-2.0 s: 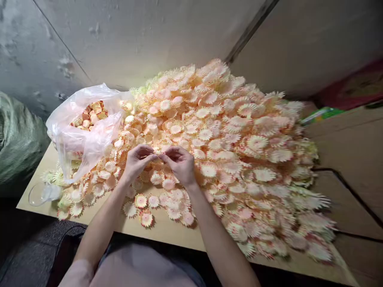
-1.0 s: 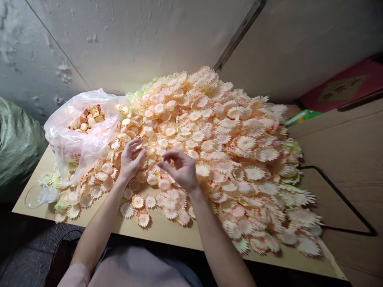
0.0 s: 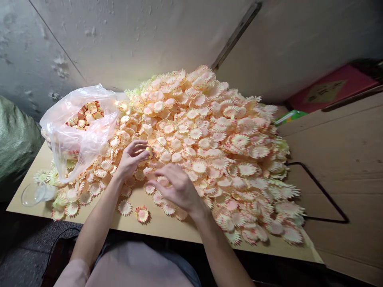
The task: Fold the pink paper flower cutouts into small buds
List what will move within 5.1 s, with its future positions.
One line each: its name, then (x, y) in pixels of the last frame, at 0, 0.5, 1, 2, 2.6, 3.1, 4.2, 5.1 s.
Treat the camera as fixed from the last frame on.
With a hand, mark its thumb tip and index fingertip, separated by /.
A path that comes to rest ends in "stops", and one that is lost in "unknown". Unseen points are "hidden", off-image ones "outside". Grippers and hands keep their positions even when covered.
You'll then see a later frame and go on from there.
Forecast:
red-tipped stack of paper flower cutouts: (149, 151) (146, 146) (148, 152) (157, 154) (150, 149) (152, 149) (156, 153) (157, 155)
left hand: (149, 153)/(147, 145) (148, 151)/(145, 139) (151, 156)/(149, 149) (156, 166)/(154, 147) (150, 152)/(147, 144) (154, 157)/(149, 144) (158, 161)/(154, 145) (157, 163)/(156, 151)
right hand: (151, 181)/(150, 176) (184, 163)/(184, 157) (167, 165)/(166, 155) (156, 159)/(152, 157) (169, 144)/(157, 149) (165, 147)/(161, 148) (166, 147)/(163, 148) (163, 158)/(163, 153)

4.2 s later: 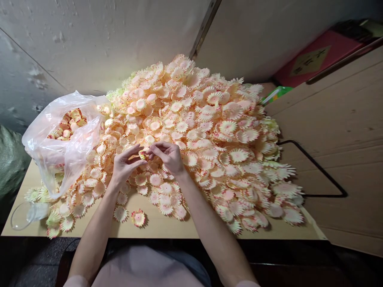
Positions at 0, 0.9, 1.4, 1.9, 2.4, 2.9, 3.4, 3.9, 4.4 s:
right hand: (151, 148)/(149, 149) (150, 160)/(149, 155) (149, 159)/(150, 155) (150, 153)/(153, 150) (147, 157)/(149, 153) (151, 151)/(151, 151) (152, 149)/(153, 148) (147, 158)/(150, 153) (148, 157)/(150, 154)

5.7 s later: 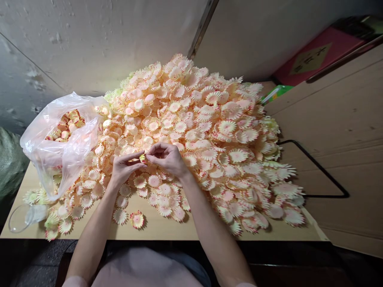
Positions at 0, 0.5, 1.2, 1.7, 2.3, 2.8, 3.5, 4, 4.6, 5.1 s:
red-tipped stack of paper flower cutouts: (142, 158) (142, 157) (142, 158) (142, 160) (143, 161) (142, 159) (133, 161) (139, 159) (131, 154) (138, 160)
left hand: (145, 167)/(142, 153) (143, 165)/(140, 153) (144, 166)/(142, 153) (143, 167)/(143, 155) (144, 168)/(144, 156) (144, 167)/(143, 156) (137, 170)/(135, 157) (143, 168)/(141, 155) (134, 161)/(128, 149) (140, 166)/(139, 155)
right hand: (146, 158)/(149, 155) (148, 155)/(152, 153) (147, 158)/(149, 155) (146, 157)/(150, 154) (147, 158)/(149, 155) (146, 159)/(149, 156) (151, 161)/(152, 158) (144, 160)/(146, 157) (163, 142)/(167, 143) (144, 159)/(146, 154)

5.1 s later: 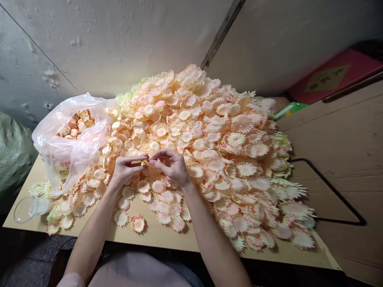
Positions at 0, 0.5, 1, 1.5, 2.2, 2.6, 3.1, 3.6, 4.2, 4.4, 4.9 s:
red-tipped stack of paper flower cutouts: (145, 163) (146, 165) (145, 164) (145, 163) (145, 163) (144, 164) (143, 161) (133, 151) (145, 161) (144, 162) (144, 157)
left hand: (146, 169)/(145, 159) (148, 171)/(148, 161) (146, 169)/(145, 159) (147, 169)/(146, 159) (146, 169)/(145, 159) (147, 171)/(146, 161) (147, 167)/(144, 159) (137, 156)/(129, 148) (148, 169)/(146, 157) (149, 170)/(147, 159) (146, 162)/(141, 154)
right hand: (151, 163)/(153, 158) (150, 162)/(154, 159) (152, 160)/(155, 157) (154, 160)/(151, 162) (153, 161)/(153, 164) (153, 164)/(155, 165) (155, 162)/(156, 165) (157, 164)/(160, 168) (153, 161)/(157, 159) (154, 162)/(154, 159) (153, 166)/(151, 162)

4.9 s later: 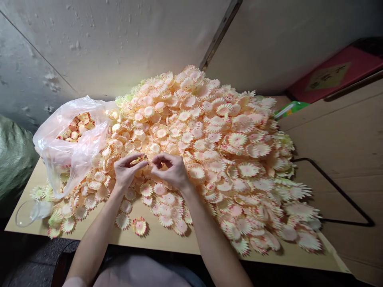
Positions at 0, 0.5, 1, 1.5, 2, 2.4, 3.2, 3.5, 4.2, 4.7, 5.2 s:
red-tipped stack of paper flower cutouts: (144, 159) (142, 159) (140, 156) (137, 155) (146, 161) (146, 161) (148, 164) stops
left hand: (147, 164)/(142, 155) (146, 162)/(141, 156) (146, 164)/(141, 152) (143, 159)/(137, 149) (149, 169)/(146, 155) (149, 170)/(147, 154) (150, 170)/(150, 159) (151, 171)/(150, 159) (151, 171)/(150, 160) (147, 169)/(148, 159) (150, 174)/(151, 161)
right hand: (154, 168)/(152, 163) (151, 177)/(149, 172) (149, 165)/(154, 160) (150, 175)/(161, 170) (152, 162)/(157, 161) (152, 166)/(156, 161) (153, 165)/(157, 163) stops

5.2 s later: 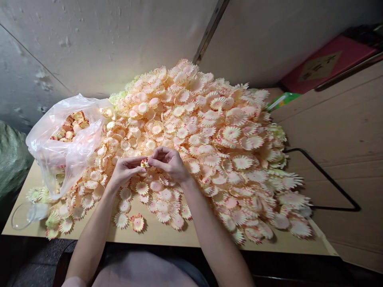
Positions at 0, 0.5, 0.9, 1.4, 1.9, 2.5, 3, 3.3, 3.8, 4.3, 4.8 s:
red-tipped stack of paper flower cutouts: (145, 163) (144, 163) (141, 161) (143, 162) (145, 165) (143, 160) (145, 159) (140, 159) (136, 154) (144, 161) (141, 158)
left hand: (146, 171)/(146, 158) (146, 171)/(146, 159) (142, 169)/(141, 157) (145, 170)/(143, 158) (145, 171)/(145, 161) (145, 167)/(142, 157) (145, 167)/(143, 157) (144, 165)/(140, 156) (140, 162)/(135, 151) (145, 169)/(143, 157) (143, 163)/(140, 156)
right hand: (149, 163)/(154, 160) (148, 166)/(153, 161) (152, 159)/(159, 156) (149, 162)/(152, 157) (149, 165)/(153, 159) (150, 159)/(153, 156) (147, 160)/(147, 156) (151, 154)/(155, 150) (146, 162)/(149, 156) stops

